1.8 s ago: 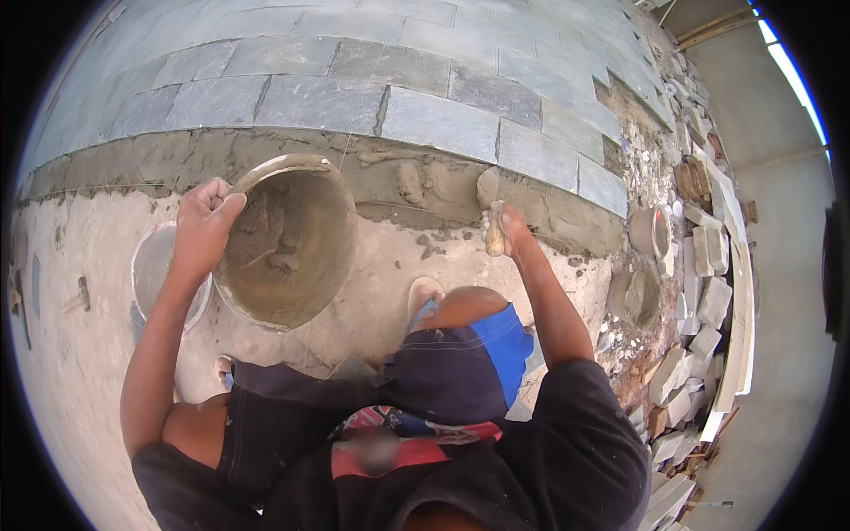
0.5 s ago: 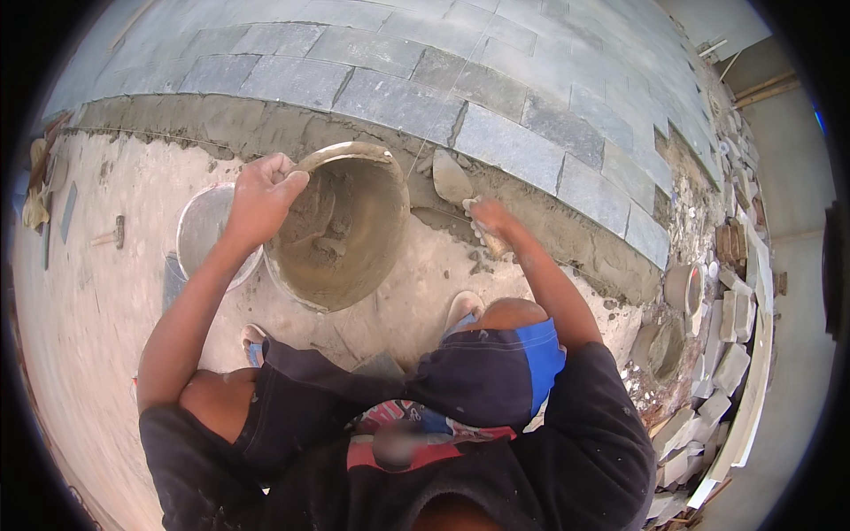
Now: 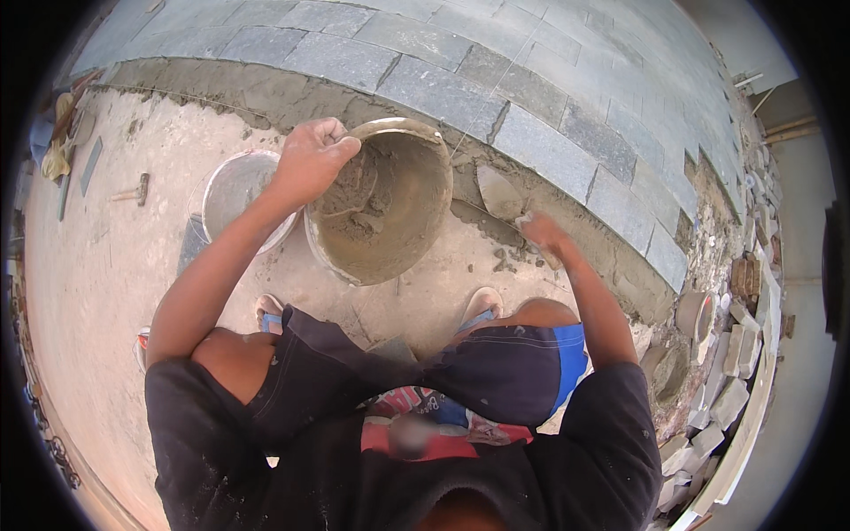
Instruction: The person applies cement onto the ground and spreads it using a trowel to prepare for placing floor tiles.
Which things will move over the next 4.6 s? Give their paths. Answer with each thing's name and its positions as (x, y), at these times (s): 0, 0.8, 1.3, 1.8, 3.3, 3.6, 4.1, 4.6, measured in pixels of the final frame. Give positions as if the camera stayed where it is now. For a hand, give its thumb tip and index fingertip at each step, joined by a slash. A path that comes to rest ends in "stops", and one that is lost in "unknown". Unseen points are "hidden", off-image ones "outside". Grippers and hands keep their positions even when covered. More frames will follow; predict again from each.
steel trowel with wooden handle: (506, 200) (408, 197) (443, 163) (430, 166) (514, 190) (543, 185) (519, 198) (545, 212)
nearly empty mortar bucket: (379, 200) (377, 191) (375, 178) (372, 166) (148, 144) (132, 192) (138, 239) (134, 266)
left hand: (352, 145)/(337, 157) (360, 138)/(340, 147) (373, 120)/(354, 126) (362, 114)/(346, 119) (94, 180)/(99, 178) (100, 229)/(103, 233) (139, 294)/(131, 292) (131, 306)/(132, 325)
right hand: (522, 224)/(526, 223) (446, 223)/(430, 200) (464, 189)/(450, 164) (464, 190)/(453, 169) (524, 235)/(527, 213) (543, 238)/(562, 219) (534, 226)/(543, 217) (557, 235)/(562, 239)

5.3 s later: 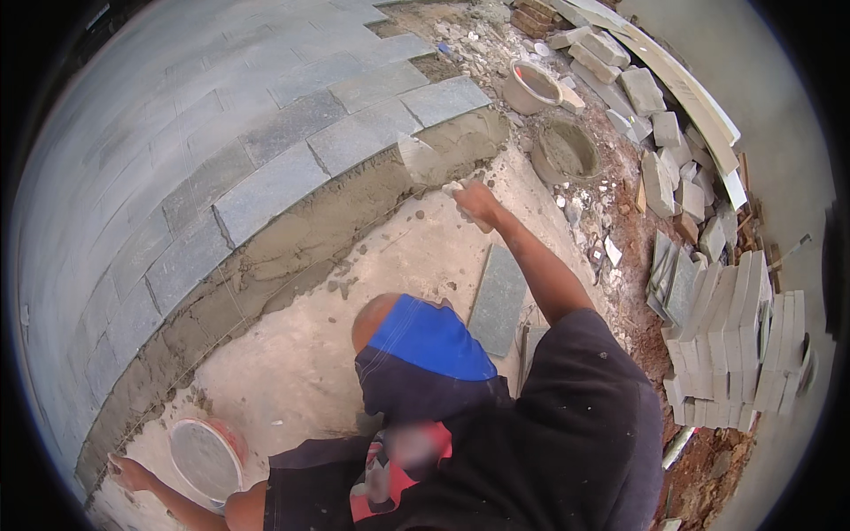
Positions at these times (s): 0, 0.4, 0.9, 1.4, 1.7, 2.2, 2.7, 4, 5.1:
steel trowel with wooden handle: (428, 165) (588, 174) (582, 177) (579, 194) (574, 179) (590, 177) (591, 189) (583, 164) (286, 295)
bucket full of mortar: (564, 153) (564, 153) (555, 153) (568, 167) (551, 162) (553, 180) (557, 178) (521, 215) (323, 347)
left hand: (107, 451)/(109, 461) (99, 386)/(97, 396) (108, 396)/(107, 409) (90, 390)/(87, 402) (58, 369)/(54, 381) unknown
right hand: (450, 193)/(456, 201) (571, 172)/(568, 169) (572, 167)/(568, 166) (568, 186)/(566, 185) (562, 172)/(560, 172) (578, 171)/(575, 169) (569, 178)/(569, 177) (571, 182)/(566, 182) (342, 321)/(339, 314)

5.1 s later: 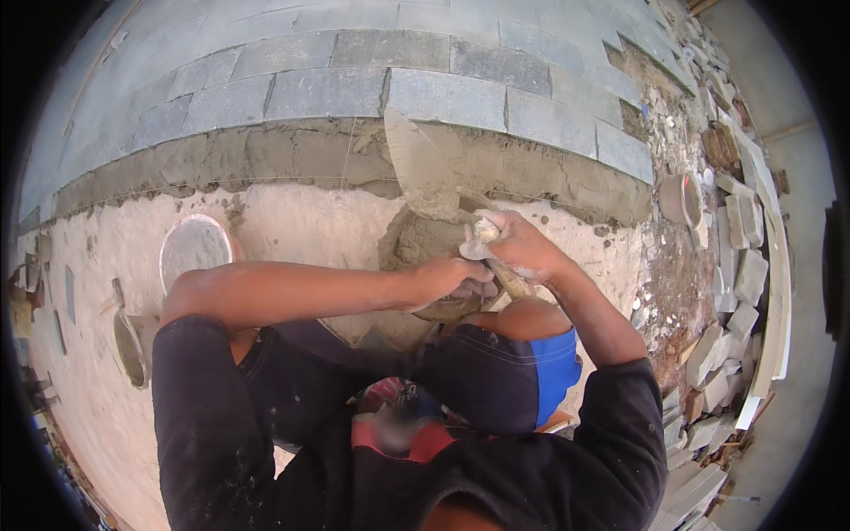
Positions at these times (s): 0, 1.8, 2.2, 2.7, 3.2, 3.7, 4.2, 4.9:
steel trowel with wooden handle: (441, 192) (577, 187) (566, 198) (596, 217) (525, 185) (517, 194) (516, 181) (577, 189)
left hand: (492, 281)/(494, 272) (354, 245)/(352, 251) stops
right hand: (472, 253)/(469, 246) (596, 217)/(605, 203) (583, 226)/(594, 213) (589, 239)/(589, 237) (525, 199)/(519, 205) (517, 214)/(512, 222) (536, 211)/(544, 205) (588, 214)/(596, 212)

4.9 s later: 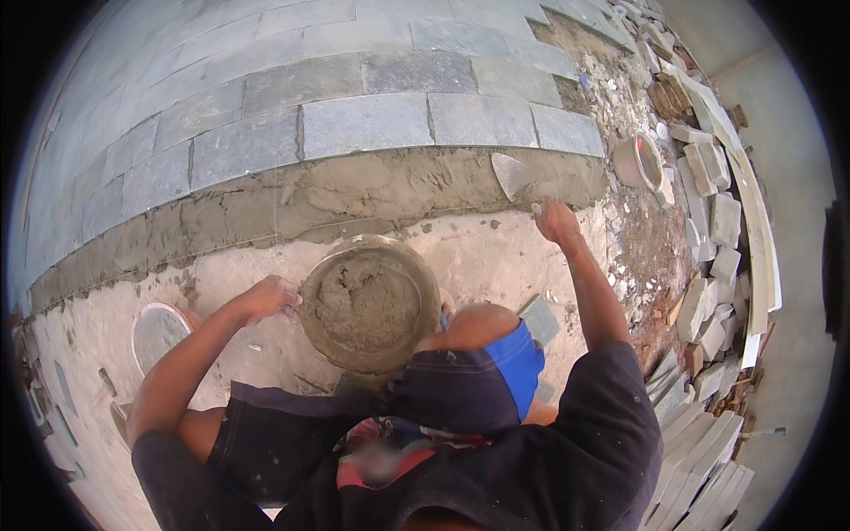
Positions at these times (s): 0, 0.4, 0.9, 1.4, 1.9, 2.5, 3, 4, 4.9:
steel trowel with wooden handle: (517, 182) (531, 183) (440, 189) (397, 192) (478, 174) (525, 178) (399, 198) (389, 241) (401, 291)
left hand: (297, 300)/(299, 306) (298, 301)/(299, 307) (298, 302)/(297, 308) (300, 300)/(299, 307) (298, 303)/(298, 308) (301, 301)/(298, 307) (304, 296)/(301, 304) (308, 294)/(308, 303) (331, 292)/(328, 296)
right hand: (534, 206)/(543, 200) (546, 207)/(554, 205) (446, 205)/(442, 211) (428, 217)/(437, 212) (504, 200)/(510, 194) (527, 205)/(533, 203) (421, 218)/(426, 224) (451, 248)/(450, 222) (433, 313)/(439, 306)

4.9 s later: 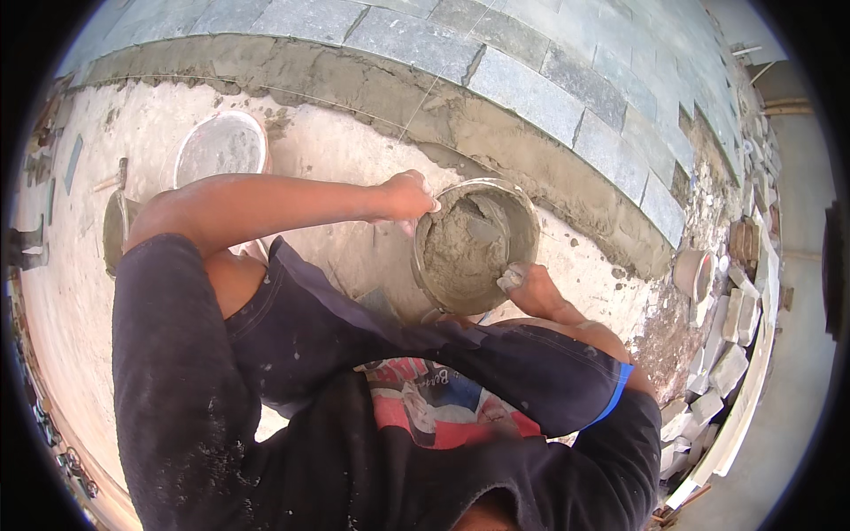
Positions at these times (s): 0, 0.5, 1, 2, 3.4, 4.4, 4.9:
steel trowel with wooden handle: (489, 246) (471, 262) (490, 247) (490, 187) (422, 123) (447, 142) (452, 146)
bucket full of mortar: (475, 247) (469, 242) (458, 235) stops
thin guide string: (420, 108) (420, 108) (420, 108) (420, 108) (411, 54) (396, 69) (403, 61)
left hand: (438, 205)/(427, 209) (425, 204)/(415, 204) (402, 167)/(388, 172) (366, 172)/(350, 168) outside outside outside
right hand: (506, 280)/(510, 278) (501, 295)/(507, 301) (528, 288)/(530, 286) (526, 215)/(527, 220) (413, 157)/(431, 159) (423, 175)/(429, 180) (430, 172)/(441, 174)

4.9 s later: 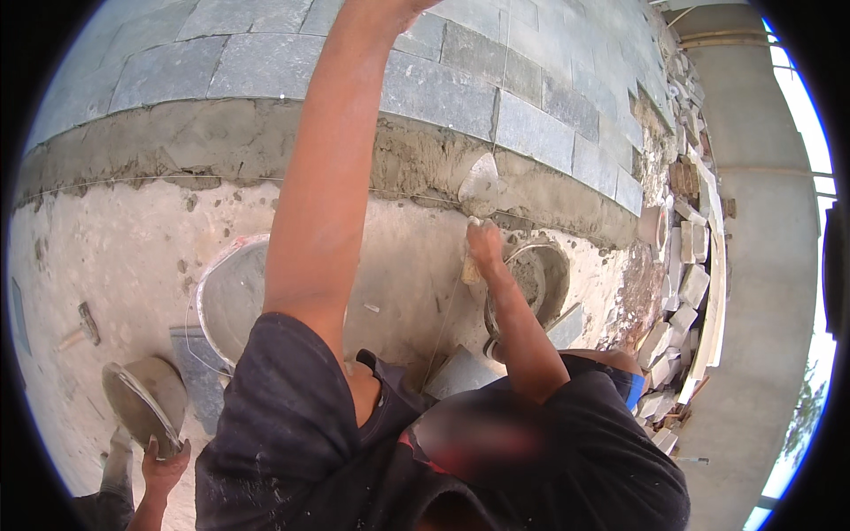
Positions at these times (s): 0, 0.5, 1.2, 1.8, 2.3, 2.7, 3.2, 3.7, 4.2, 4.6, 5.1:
steel trowel with wooden handle: (478, 196) (437, 182) (469, 184) (516, 154) (500, 185) (474, 187) (505, 177) (479, 167) (470, 180) (469, 201) (505, 179)
thin guide string: (486, 153) (464, 151) (482, 136) (479, 149) (485, 151) (482, 149) (489, 145) (482, 139) (480, 154) (486, 156) (485, 162)
left hand: outside outside outside outside (521, 23)/(505, 31) (517, 27)/(504, 36) (524, 24)/(511, 35) (529, 30)/(511, 38) (521, 35)/(509, 42) (528, 34)/(512, 42) (538, 30)/(512, 27)
right hand: (465, 227)/(472, 224) (446, 229)/(459, 218) (469, 216)/(480, 220) (525, 189)/(531, 187) (528, 212)/(529, 199) (510, 213)/(511, 194) (530, 205)/(535, 192) (512, 193)/(507, 181) (504, 196)/(500, 189) (508, 217)/(508, 208) (529, 204)/(535, 197)

